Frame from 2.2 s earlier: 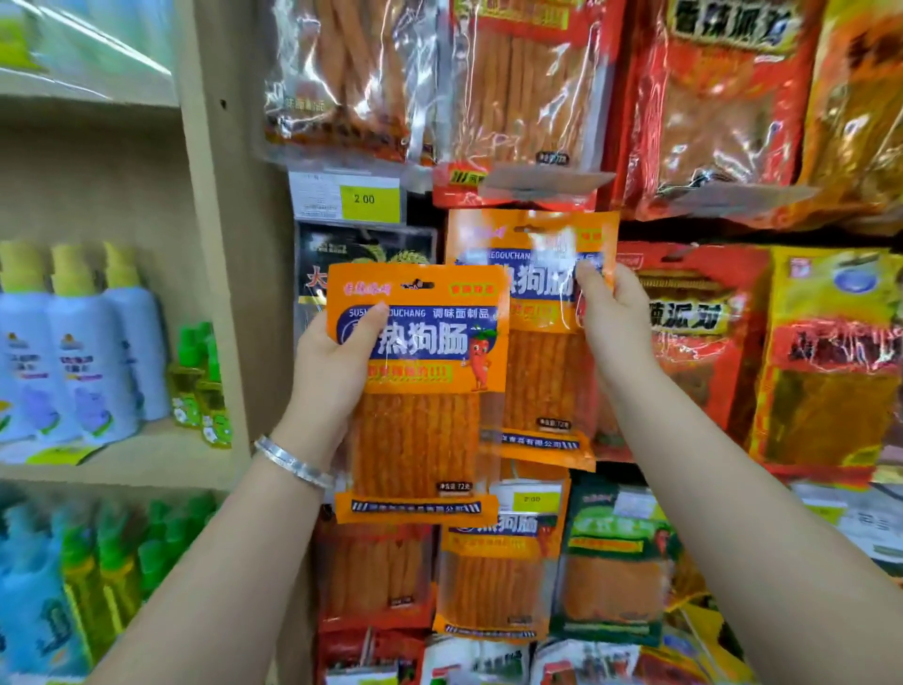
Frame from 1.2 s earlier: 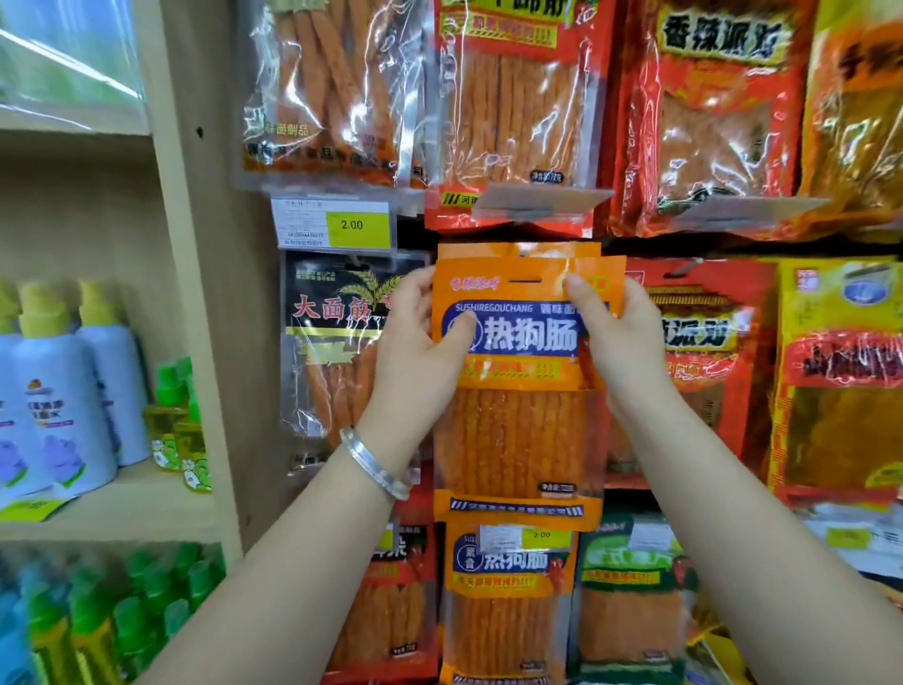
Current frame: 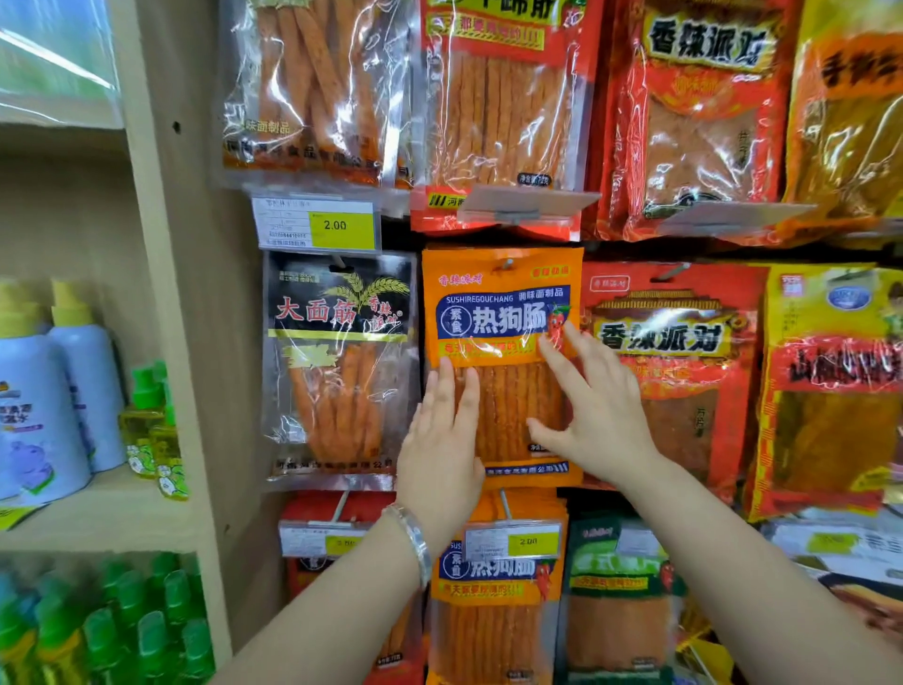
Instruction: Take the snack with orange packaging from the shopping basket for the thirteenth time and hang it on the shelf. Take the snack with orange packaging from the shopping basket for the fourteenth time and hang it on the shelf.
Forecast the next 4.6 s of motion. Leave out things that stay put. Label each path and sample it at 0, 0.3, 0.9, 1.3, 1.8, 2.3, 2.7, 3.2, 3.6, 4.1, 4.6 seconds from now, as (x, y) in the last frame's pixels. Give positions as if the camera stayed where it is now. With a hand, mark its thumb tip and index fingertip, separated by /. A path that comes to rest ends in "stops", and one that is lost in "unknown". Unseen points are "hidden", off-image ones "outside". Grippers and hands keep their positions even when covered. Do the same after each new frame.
orange snack packet with blue label: (504, 367) (498, 358) (511, 442) stops
left hand: (472, 446)/(468, 365) (460, 433)/(467, 356) (441, 594)/(437, 554) outside unknown
right hand: (529, 423)/(542, 339) (524, 429)/(541, 335) (549, 562)/(545, 535) outside outside outside outside outside outside outside outside

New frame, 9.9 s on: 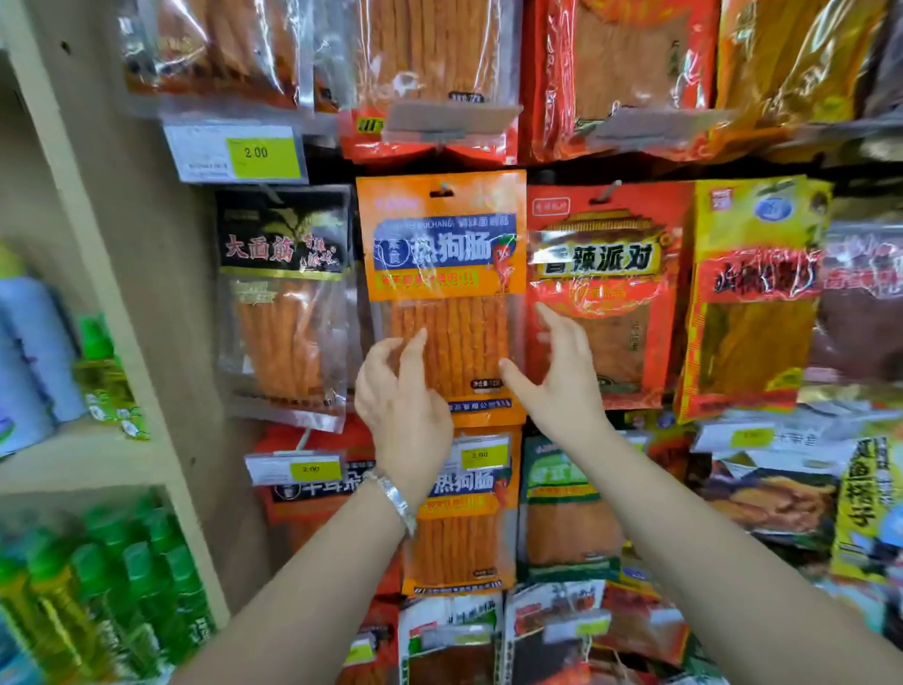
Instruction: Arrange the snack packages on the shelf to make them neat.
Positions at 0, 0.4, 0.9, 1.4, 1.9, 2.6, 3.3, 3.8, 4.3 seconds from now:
yellow snack packet with red band: (755, 297) (755, 297) (755, 297) (755, 297) (755, 297) (755, 297) (755, 297) (742, 292) (705, 284)
left hand: (421, 393)/(417, 329) (556, 341)/(539, 281) (550, 335)/(506, 286) (552, 323)/(517, 278) (563, 312)/(520, 269) (524, 329)/(497, 286) (545, 338)/(518, 295) (707, 368)/(697, 292) (684, 361)/(667, 287)
right hand: (503, 360)/(537, 300) (630, 308)/(668, 270) (637, 281)/(651, 271) (663, 267)/(670, 261) (671, 269)/(667, 258) (601, 363)/(607, 286) (646, 341)/(630, 302) (747, 387)/(799, 288) (701, 362)/(743, 279)

